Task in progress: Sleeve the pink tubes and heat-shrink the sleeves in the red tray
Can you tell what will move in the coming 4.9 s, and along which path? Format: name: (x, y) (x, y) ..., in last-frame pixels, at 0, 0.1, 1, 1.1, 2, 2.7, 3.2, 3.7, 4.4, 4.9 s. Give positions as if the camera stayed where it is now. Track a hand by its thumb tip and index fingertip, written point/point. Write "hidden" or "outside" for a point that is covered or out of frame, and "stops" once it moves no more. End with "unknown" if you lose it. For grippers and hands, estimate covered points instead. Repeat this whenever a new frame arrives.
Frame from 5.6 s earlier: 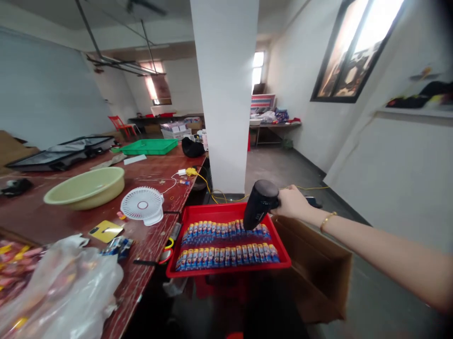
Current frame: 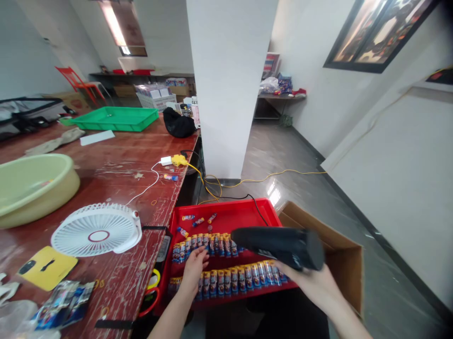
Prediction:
black heat gun: hidden (256, 231) hidden hidden (241, 252) (306, 256) (311, 256) (320, 251) (331, 261) (341, 256)
left hand: (204, 251)/(204, 248) (204, 252)/(204, 250) (196, 240)/(192, 238) (199, 245)/(195, 246) (186, 256)/(187, 258) (211, 252)/(215, 255) (218, 237)/(223, 244) (222, 237)/(223, 240) (230, 228)/(234, 229) (237, 208)/(241, 209)

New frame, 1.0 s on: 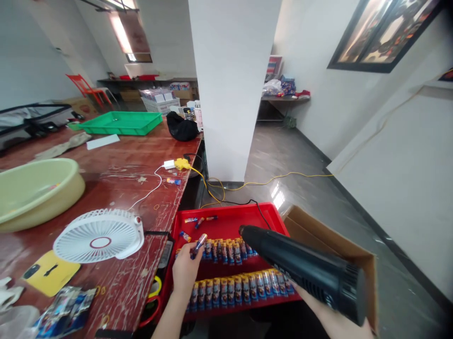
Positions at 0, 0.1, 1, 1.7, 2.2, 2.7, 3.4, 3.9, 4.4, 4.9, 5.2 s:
black heat gun: hidden hidden (245, 261) (316, 268) (321, 269) (330, 263) (343, 274) (353, 269) (289, 259) (254, 252) (229, 252)
left hand: (199, 246)/(195, 244) (202, 252)/(198, 252) (189, 263)/(190, 265) (214, 259)/(219, 262) (221, 243)/(227, 250) (226, 243)/(226, 247) (234, 234)/(237, 235) (241, 214)/(245, 215) (191, 249)/(189, 248) (192, 259)/(192, 257) (185, 274)/(185, 273)

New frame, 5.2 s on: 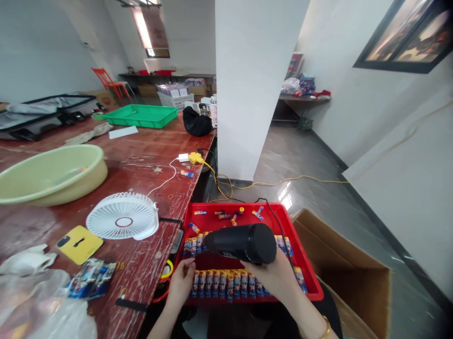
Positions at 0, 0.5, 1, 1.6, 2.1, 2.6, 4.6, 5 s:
black heat gun: (241, 243) (289, 252) (276, 239) (292, 241) (248, 245) (369, 282) hidden hidden
left hand: (195, 260)/(194, 259) (214, 240)/(210, 238) (213, 225)/(217, 226) (216, 205)/(214, 204) (200, 261)/(192, 253) (234, 246)/(233, 249) (253, 260)/(260, 242) (273, 263)/(280, 241)
right hand: (248, 257)/(247, 252) (289, 270)/(292, 265) (278, 255)/(278, 243) (291, 255)/(294, 245) (255, 259)/(255, 254) (366, 294)/(368, 291) unknown

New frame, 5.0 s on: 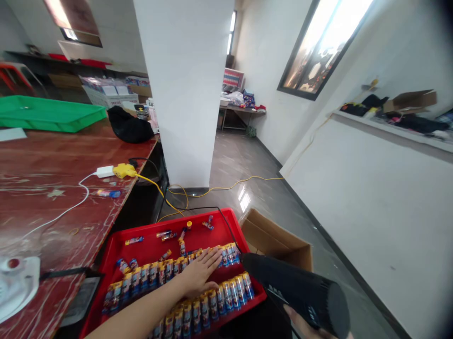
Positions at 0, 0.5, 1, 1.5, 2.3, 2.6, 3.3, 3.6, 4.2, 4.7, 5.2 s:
black heat gun: hidden (272, 275) (263, 277) (253, 280) (238, 289) (247, 303) (228, 286) (229, 282) (199, 278) (195, 272) (165, 288)
left hand: (218, 286)/(225, 257) (180, 295)/(194, 272) (176, 291)/(187, 264) (164, 304)/(177, 275) outside outside (139, 311)/(131, 292) (175, 285)/(148, 278) (129, 309)/(102, 308) (156, 300)/(130, 290) (109, 332)/(102, 317)

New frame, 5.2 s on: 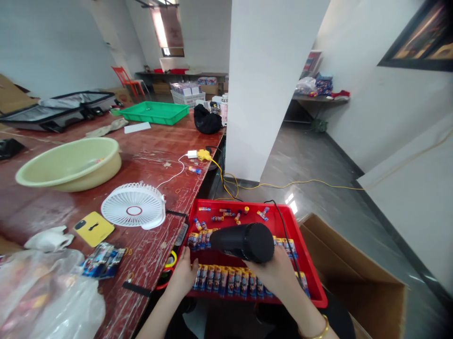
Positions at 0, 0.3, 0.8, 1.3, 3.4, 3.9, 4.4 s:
black heat gun: (243, 242) (249, 242) (290, 253) (290, 249) hidden (382, 281) (440, 308)
left hand: (196, 257)/(191, 246) (198, 245)/(196, 245) (220, 244)/(219, 231) (226, 243)/(230, 226) (261, 253)/(271, 241) (252, 218)/(251, 210) (287, 257)/(294, 240)
right hand: (251, 255)/(254, 259) (258, 256)/(261, 260) (299, 271)/(299, 270) (298, 266)/(298, 259) unknown

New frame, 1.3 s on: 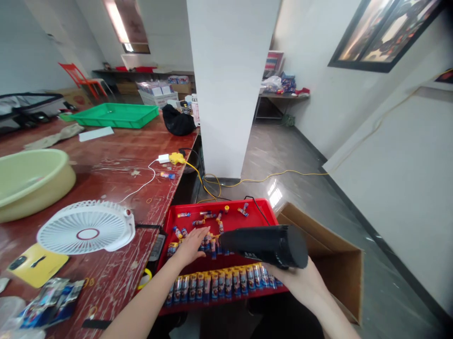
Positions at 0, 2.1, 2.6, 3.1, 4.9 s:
black heat gun: (264, 245) hidden (339, 260) (382, 272) hidden
left hand: (207, 249)/(210, 231) (243, 251)/(251, 238) (232, 218)/(231, 210) (267, 250)/(272, 232) (273, 244)/(274, 230)

